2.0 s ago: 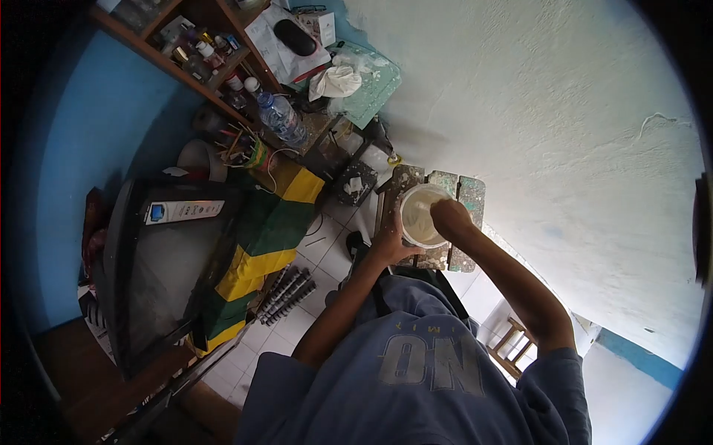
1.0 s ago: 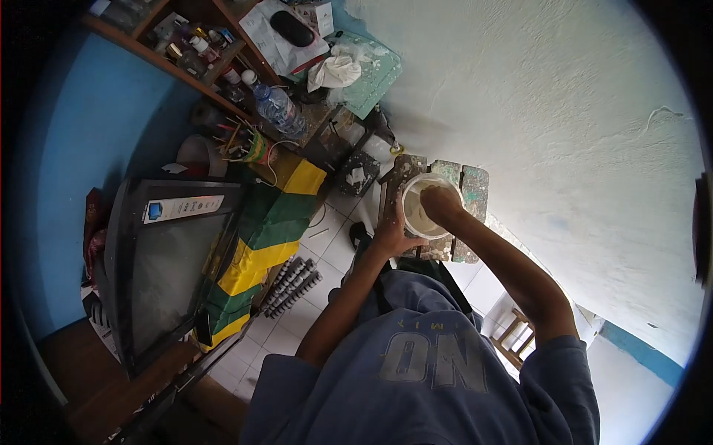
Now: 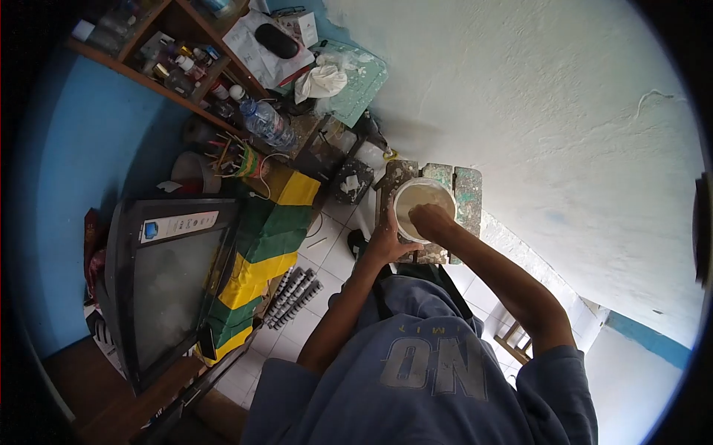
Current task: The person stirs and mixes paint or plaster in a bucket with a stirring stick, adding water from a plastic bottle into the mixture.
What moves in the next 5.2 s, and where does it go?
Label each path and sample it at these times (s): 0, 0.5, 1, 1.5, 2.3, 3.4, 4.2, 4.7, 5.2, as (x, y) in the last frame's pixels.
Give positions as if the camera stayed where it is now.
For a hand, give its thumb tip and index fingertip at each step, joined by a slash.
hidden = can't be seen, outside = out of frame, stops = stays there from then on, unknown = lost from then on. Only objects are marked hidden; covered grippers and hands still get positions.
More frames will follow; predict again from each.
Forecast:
plastic bag of white powder: (321, 82) (321, 82) (321, 82) (321, 82) (321, 82) (321, 82) (319, 81) (316, 64) (327, 31)
left hand: (421, 248)/(390, 195) (422, 249)/(391, 195) (422, 249)/(390, 194) (421, 246)/(392, 194) (421, 247)/(392, 194) (350, 150)/(341, 144) (328, 102)/(326, 98) (324, 65)/(294, 55) (337, 28)/(325, 27)
right hand: (417, 221)/(419, 221) (426, 210)/(427, 210) (416, 218)/(423, 220) (411, 215)/(414, 214) (434, 206)/(435, 199) (361, 101)/(362, 99) (327, 67)/(330, 62) (310, 45)/(313, 46) outside

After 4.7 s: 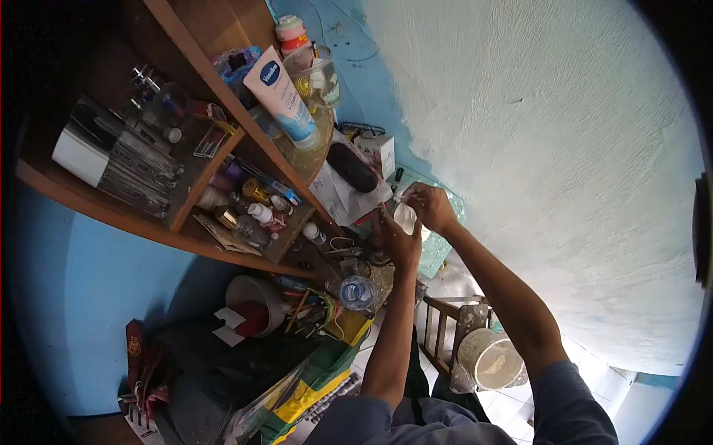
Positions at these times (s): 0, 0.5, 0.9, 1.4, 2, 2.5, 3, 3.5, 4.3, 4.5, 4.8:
plastic bag of white powder: (408, 219) (451, 218) (514, 377) (481, 421) (496, 418) (498, 409) (508, 410) (512, 415) (514, 402) stops
left hand: (416, 220)/(383, 205) (454, 205)/(437, 197) (517, 350)/(509, 346) (496, 408)/(492, 411) (501, 395)/(502, 398) (503, 388)/(499, 392) (520, 394)/(511, 391) (522, 397)/(516, 392) (517, 381)/(511, 377) stops
right hand: (406, 200)/(408, 199) (468, 185)/(469, 182) (577, 315)/(573, 310) (494, 359)/(500, 357) (511, 401)/(507, 402) (484, 385)/(500, 379) (495, 378)/(500, 374) (488, 385)/(501, 383) (489, 376)/(499, 373) stops

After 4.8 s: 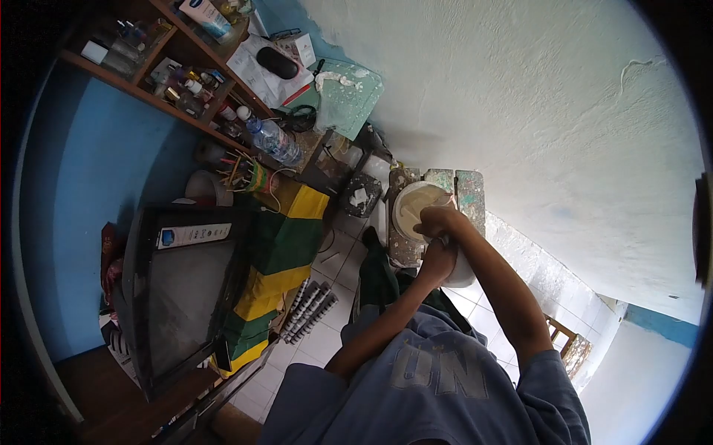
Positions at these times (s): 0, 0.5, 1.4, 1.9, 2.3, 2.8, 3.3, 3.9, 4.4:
plastic bag of white powder: (460, 270) (460, 271) (459, 272) (460, 272) (460, 272) (456, 273) (445, 275) (441, 267) (438, 262)
left hand: (452, 235)/(453, 236) (453, 234)/(455, 235) (451, 237)/(453, 237) (453, 236)/(455, 243) (452, 238)/(453, 242) (456, 242)/(452, 245) (451, 263)/(435, 272) (455, 266)/(436, 272) (452, 261)/(444, 266)
right hand: (414, 230)/(432, 232) (415, 229)/(432, 231) (414, 230)/(432, 230) (415, 230)/(432, 231) (415, 229)/(432, 230) (415, 227)/(430, 229) (419, 221)/(426, 226) (417, 222)/(420, 224) (407, 214)/(414, 216)

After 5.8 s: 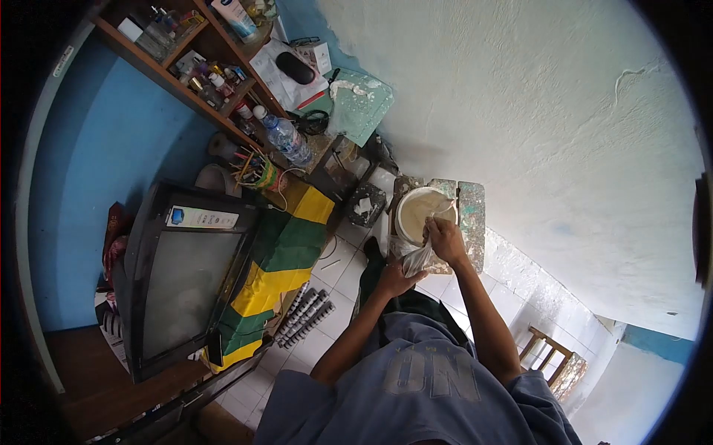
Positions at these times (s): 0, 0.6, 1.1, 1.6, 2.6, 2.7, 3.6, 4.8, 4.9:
plastic bag of white powder: (414, 264) (412, 266) (413, 265) (412, 267) (339, 85) (334, 77) (323, 101) (329, 101) (329, 101)
left hand: (424, 272)/(412, 258) (422, 277)/(411, 259) (421, 264)/(415, 251) (422, 272)/(414, 264) (347, 74)/(342, 79) (340, 60)/(336, 64) (326, 97)/(306, 93) (346, 151)/(341, 147) (338, 160)/(332, 155)
right hand: (429, 217)/(428, 233) (429, 230)/(424, 245) (423, 236)/(419, 238) (424, 249)/(418, 257) (330, 11)/(325, 33) (326, 12)/(322, 29) (319, 91)/(322, 91) (311, 129)/(305, 101) (293, 141)/(290, 108)

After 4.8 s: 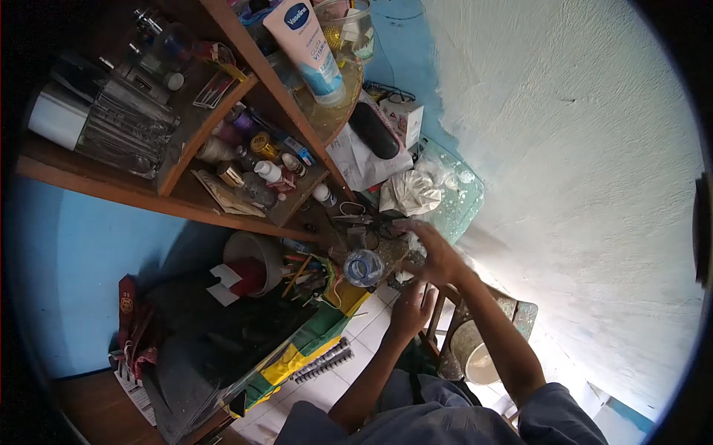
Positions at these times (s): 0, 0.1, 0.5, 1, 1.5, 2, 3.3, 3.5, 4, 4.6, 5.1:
clear plastic water bottle: (363, 267) (363, 267) (378, 265) (555, 393) (521, 420) (504, 417) (504, 392) (506, 393) stops
left hand: (434, 293)/(426, 279) (423, 301)/(415, 288) (417, 322)/(414, 310) (459, 379)/(448, 352) (476, 398)/(472, 377) (509, 444)/(519, 434) (451, 384)/(455, 353) unknown
right hand: (404, 268)/(400, 224) (383, 291)/(382, 237) (374, 293)/(384, 244) (524, 423)/(561, 388) (504, 428)/(528, 414) (491, 429)/(512, 409) (499, 400)/(515, 382) (500, 402)/(516, 384) (502, 400)/(519, 382) stops

